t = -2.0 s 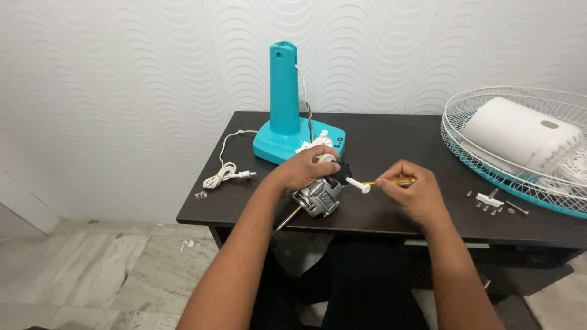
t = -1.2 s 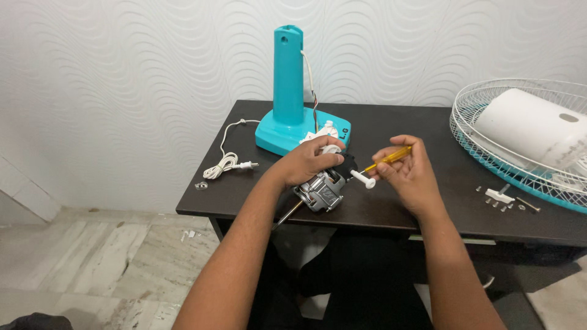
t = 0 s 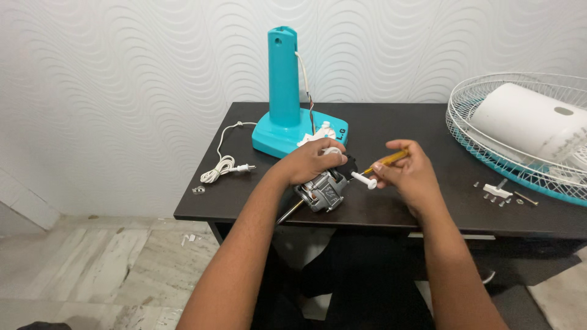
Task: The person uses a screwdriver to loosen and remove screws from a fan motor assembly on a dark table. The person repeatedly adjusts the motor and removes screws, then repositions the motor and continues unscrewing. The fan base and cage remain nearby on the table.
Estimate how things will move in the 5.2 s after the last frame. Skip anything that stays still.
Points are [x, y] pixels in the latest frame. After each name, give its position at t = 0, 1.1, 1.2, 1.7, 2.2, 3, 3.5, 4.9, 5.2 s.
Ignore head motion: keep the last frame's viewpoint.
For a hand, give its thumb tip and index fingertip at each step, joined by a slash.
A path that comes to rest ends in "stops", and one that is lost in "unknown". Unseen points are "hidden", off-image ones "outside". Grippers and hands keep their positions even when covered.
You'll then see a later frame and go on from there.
yellow-handled screwdriver: [382, 164] [387, 200] [387, 200] [376, 205] [378, 201] [395, 199] [385, 168] [373, 179] [394, 194]
left hand: [344, 161]/[342, 153] [348, 163]/[345, 152] [348, 163]/[345, 152] [349, 163]/[346, 153] [348, 162]/[345, 152] [349, 158]/[346, 152] [344, 146]/[346, 149] [355, 160]/[346, 157] [355, 165]/[347, 157]
right hand: [375, 163]/[386, 144] [384, 194]/[385, 197] [383, 193]/[383, 197] [372, 205]/[378, 198] [369, 201]/[379, 193] [392, 197]/[393, 188] [359, 179]/[367, 158] [382, 191]/[378, 168] [399, 201]/[394, 191]

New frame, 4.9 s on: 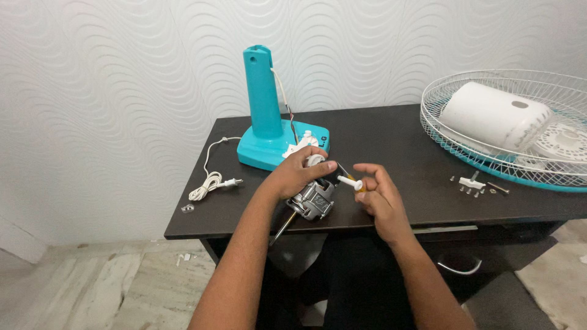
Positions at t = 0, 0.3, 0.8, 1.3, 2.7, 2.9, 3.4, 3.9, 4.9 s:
yellow-handled screwdriver: [353, 181] [374, 193] [366, 204] [367, 204] [364, 199] [363, 201] stops
right hand: [362, 192]/[357, 170] [379, 200]/[374, 190] [370, 200]/[365, 205] [368, 199]/[365, 204] [358, 199]/[362, 194] [352, 203]/[367, 197] [359, 199]/[367, 202] [357, 201]/[363, 202] [356, 204]/[365, 194]

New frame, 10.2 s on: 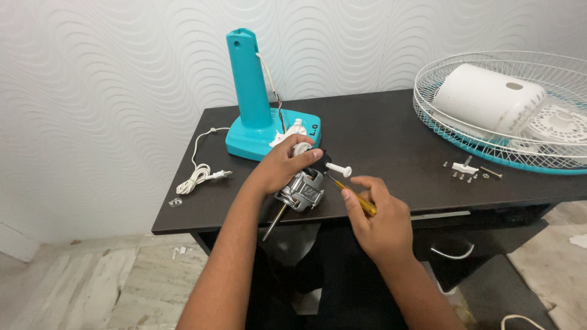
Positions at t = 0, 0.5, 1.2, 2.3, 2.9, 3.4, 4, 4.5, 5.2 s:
yellow-handled screwdriver: [354, 195] [342, 200] [348, 189] [349, 189] [357, 187] [386, 161] [341, 160] [339, 166] [341, 154]
left hand: [319, 153]/[313, 147] [298, 168]/[295, 144] [302, 163]/[294, 143] [305, 161]/[296, 134] [307, 161]/[301, 143] [305, 160]/[300, 142] [303, 158]/[298, 143] [310, 164]/[305, 131] [310, 156]/[305, 141]
right hand: [346, 193]/[355, 185] [332, 199]/[334, 189] [341, 182]/[343, 187] [344, 182]/[349, 188] [350, 182]/[355, 189] [387, 171]/[387, 157] [326, 167]/[334, 163] [326, 170]/[329, 161] [329, 160]/[329, 163]

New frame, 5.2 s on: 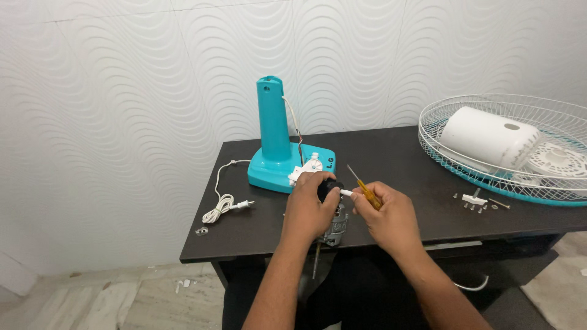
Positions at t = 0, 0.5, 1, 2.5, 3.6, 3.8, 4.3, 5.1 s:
yellow-handled screwdriver: [365, 189] [367, 203] [364, 201] [366, 178] [364, 184] [375, 187] [380, 203] [371, 204]
metal fan motor assembly: [331, 217] [334, 219] [335, 223] [340, 221] [343, 218] [347, 221] [351, 225] [346, 229]
left hand: [336, 191]/[331, 176] [338, 194]/[333, 180] [342, 188]/[332, 179] [322, 183]/[326, 176] [327, 188]/[324, 176] [336, 197]/[329, 180] [341, 206]/[334, 185] [330, 204]/[331, 188]
right hand: [354, 194]/[354, 197] [357, 206]/[357, 195] [355, 204]/[359, 197] [339, 191]/[357, 175] [352, 210]/[363, 184] [357, 214]/[364, 187] [362, 222]/[366, 195] [352, 222]/[360, 198]

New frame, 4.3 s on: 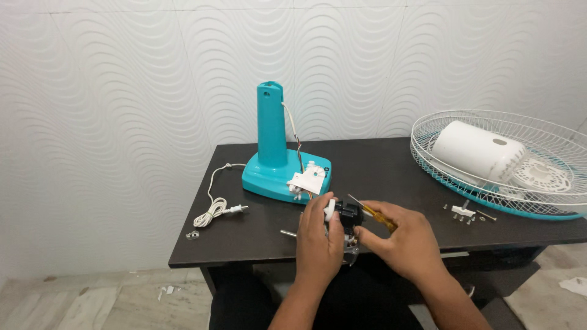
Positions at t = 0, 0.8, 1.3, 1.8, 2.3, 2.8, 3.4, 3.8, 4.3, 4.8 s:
yellow-handled screwdriver: [374, 214] [366, 215] [369, 209] [383, 236] [379, 254] [328, 275] [314, 268] [313, 267] [314, 260] [314, 255]
metal fan motor assembly: [346, 236] [341, 239] [341, 237] [340, 233] [319, 246] [279, 269] [275, 276] [277, 277] [281, 279] [282, 282]
left hand: [336, 216]/[330, 195] [326, 213]/[327, 197] [324, 209]/[326, 194] [347, 211]/[329, 195] [317, 235]/[310, 197] [247, 253]/[276, 219] [243, 252]/[276, 227] [247, 253]/[278, 228] [251, 256]/[282, 231] [255, 260]/[288, 236]
right hand: [357, 232]/[360, 205] [347, 233]/[355, 208] [348, 231]/[356, 203] [384, 241]/[383, 237] [372, 253]/[376, 244] [321, 278]/[324, 271] [309, 265]/[306, 263] [308, 263]/[307, 265] [310, 247]/[319, 274] [319, 237]/[337, 259]

